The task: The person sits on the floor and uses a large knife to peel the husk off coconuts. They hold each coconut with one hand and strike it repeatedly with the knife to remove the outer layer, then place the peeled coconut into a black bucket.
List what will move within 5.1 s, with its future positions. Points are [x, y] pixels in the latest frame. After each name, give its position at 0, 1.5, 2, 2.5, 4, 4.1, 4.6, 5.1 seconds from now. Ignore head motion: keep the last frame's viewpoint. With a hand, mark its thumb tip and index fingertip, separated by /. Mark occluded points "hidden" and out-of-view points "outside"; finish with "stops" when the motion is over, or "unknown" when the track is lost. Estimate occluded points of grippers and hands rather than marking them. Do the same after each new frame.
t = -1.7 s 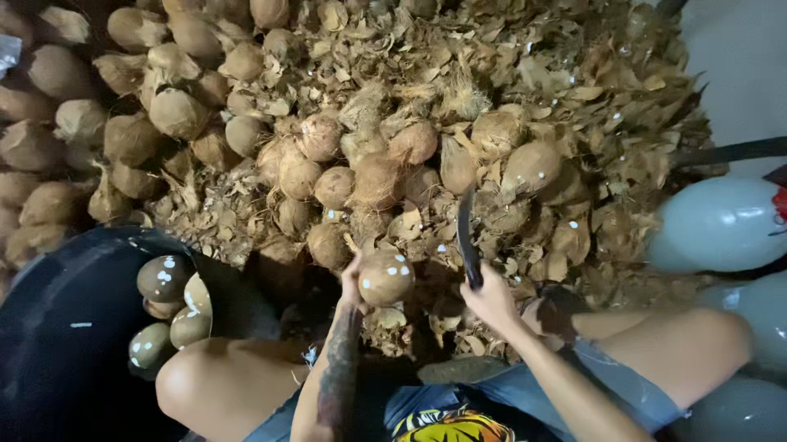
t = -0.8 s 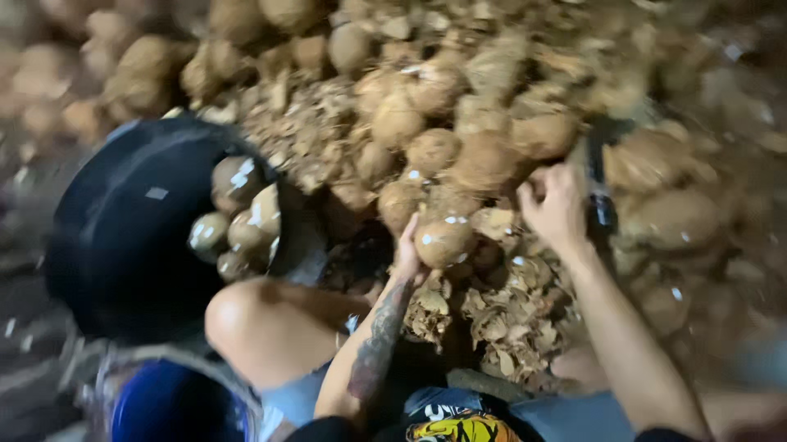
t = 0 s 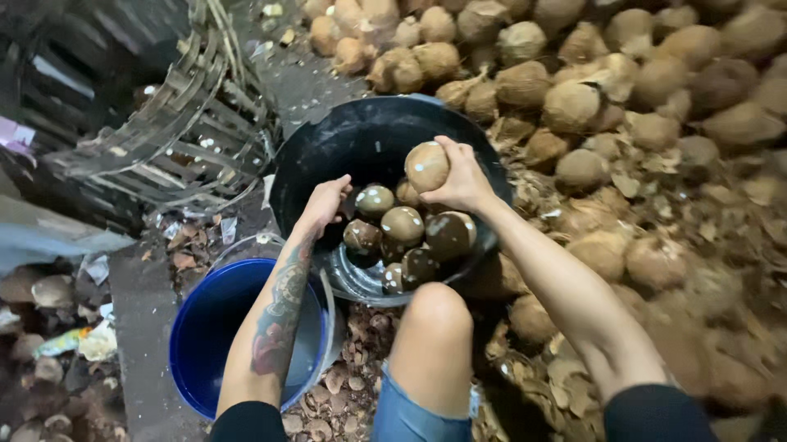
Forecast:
peeled coconut with white spots: [428, 166] [384, 175] stops
brown hairy coconut: [652, 354] [652, 354] [667, 361] [661, 357] [556, 383] [558, 383] [546, 366] [568, 368]
left hand: [356, 177]/[357, 191] [635, 261]/[621, 255] [698, 423]/[678, 344] [733, 409]/[719, 353] [566, 365]/[575, 377] [565, 367]/[574, 379] [550, 347]/[561, 356] [580, 360]/[591, 369]
right hand: [418, 205]/[434, 139] outside outside outside outside outside outside outside

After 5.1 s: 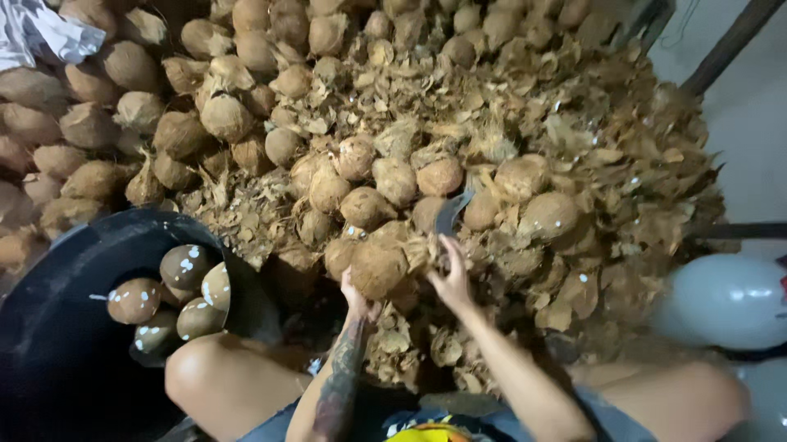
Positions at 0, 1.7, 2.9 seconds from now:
large curved knife: [448, 221] [448, 221] [473, 232]
brown hairy coconut: [378, 268] [417, 292] [398, 284]
tuft of coconut husk fibre: [419, 252] [635, 78] [502, 152]
left hand: [351, 263]/[368, 258] [383, 288]/[418, 270] [374, 264]/[399, 257]
right hand: [419, 275]/[443, 241] [727, 73]/[745, 78] [454, 281]/[459, 262]

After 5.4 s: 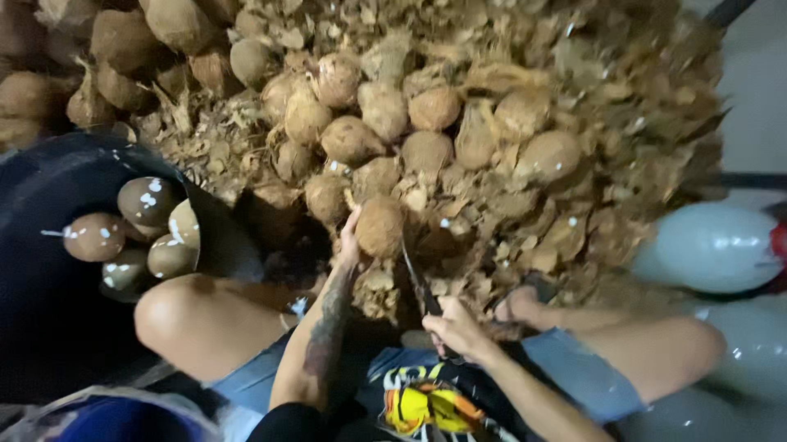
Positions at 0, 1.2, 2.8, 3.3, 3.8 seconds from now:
large curved knife: [421, 285] [532, 383] [453, 286] [454, 297] [426, 264]
left hand: [360, 210]/[381, 209] [354, 208]/[374, 203] [347, 209]/[362, 198] [347, 210]/[370, 209] [349, 208]/[356, 197]
right hand: [425, 332]/[432, 334] [436, 315]/[439, 316] [443, 313]/[447, 311] [439, 308]/[451, 336] [432, 308]/[441, 321]

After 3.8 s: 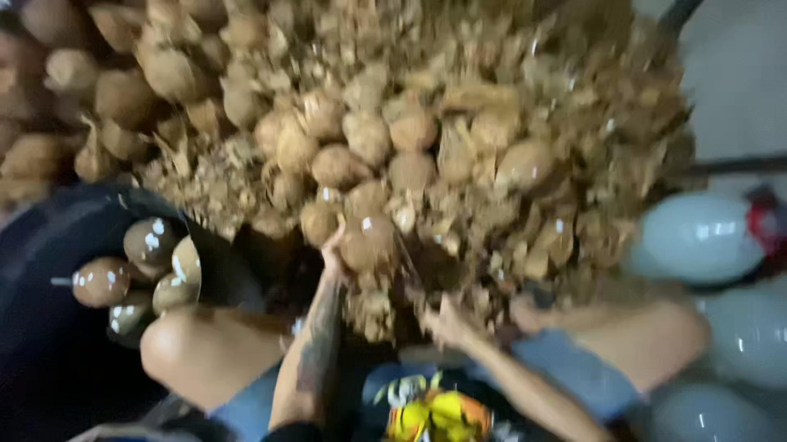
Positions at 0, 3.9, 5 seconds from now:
large curved knife: [414, 275] [419, 278] [433, 266]
left hand: [342, 231]/[348, 220] [350, 236]/[365, 227] [341, 235]/[365, 233]

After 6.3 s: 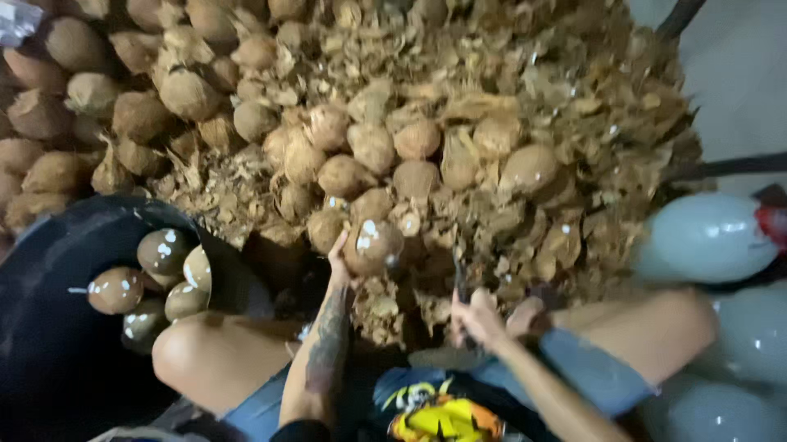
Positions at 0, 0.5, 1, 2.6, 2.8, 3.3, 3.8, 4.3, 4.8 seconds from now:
large curved knife: [460, 282] [433, 288] [417, 274] [526, 379] [439, 274] [597, 354] [475, 226] [435, 244] [439, 266]
brown hairy coconut: [373, 247] [368, 244] [372, 244] [374, 240] [373, 238] [370, 238] [367, 238] [365, 227] [370, 236]
left hand: [351, 224]/[370, 225] [337, 217]/[352, 208] [347, 231]/[368, 226] [349, 221]/[371, 219] [340, 224]/[363, 217] [347, 225]/[368, 220] [346, 220]/[362, 218] [332, 214]/[355, 211] [341, 220]/[371, 216]
right hand: [447, 313]/[456, 337] [441, 335]/[441, 328] [432, 324]/[439, 331] [439, 318]/[440, 310] [438, 315]/[439, 330] [475, 316]/[479, 328] [448, 304]/[453, 310] [429, 310]/[442, 308] [444, 311]/[449, 307]

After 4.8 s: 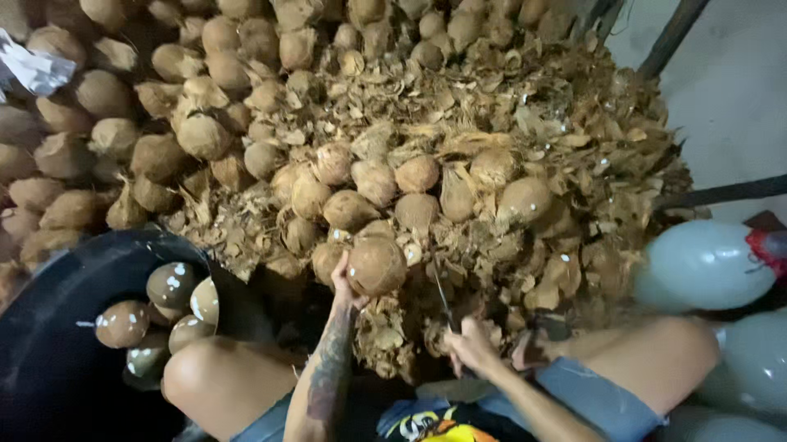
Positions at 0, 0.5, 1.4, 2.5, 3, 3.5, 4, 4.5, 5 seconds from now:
large curved knife: [443, 295] [453, 308] [425, 297] [533, 304] [342, 275] outside outside outside outside
brown hairy coconut: [375, 265] [383, 271] [382, 265] [352, 245] [110, 330] outside outside outside outside
left hand: [348, 250]/[376, 247] [355, 252]/[370, 250] [356, 253]/[379, 249] [317, 237]/[341, 219] [38, 362]/[79, 325] outside outside outside outside
right hand: [448, 340]/[454, 336] [448, 344]/[461, 363] [432, 367]/[437, 372] [457, 346]/[467, 358] [352, 361]/[361, 357] outside outside outside outside

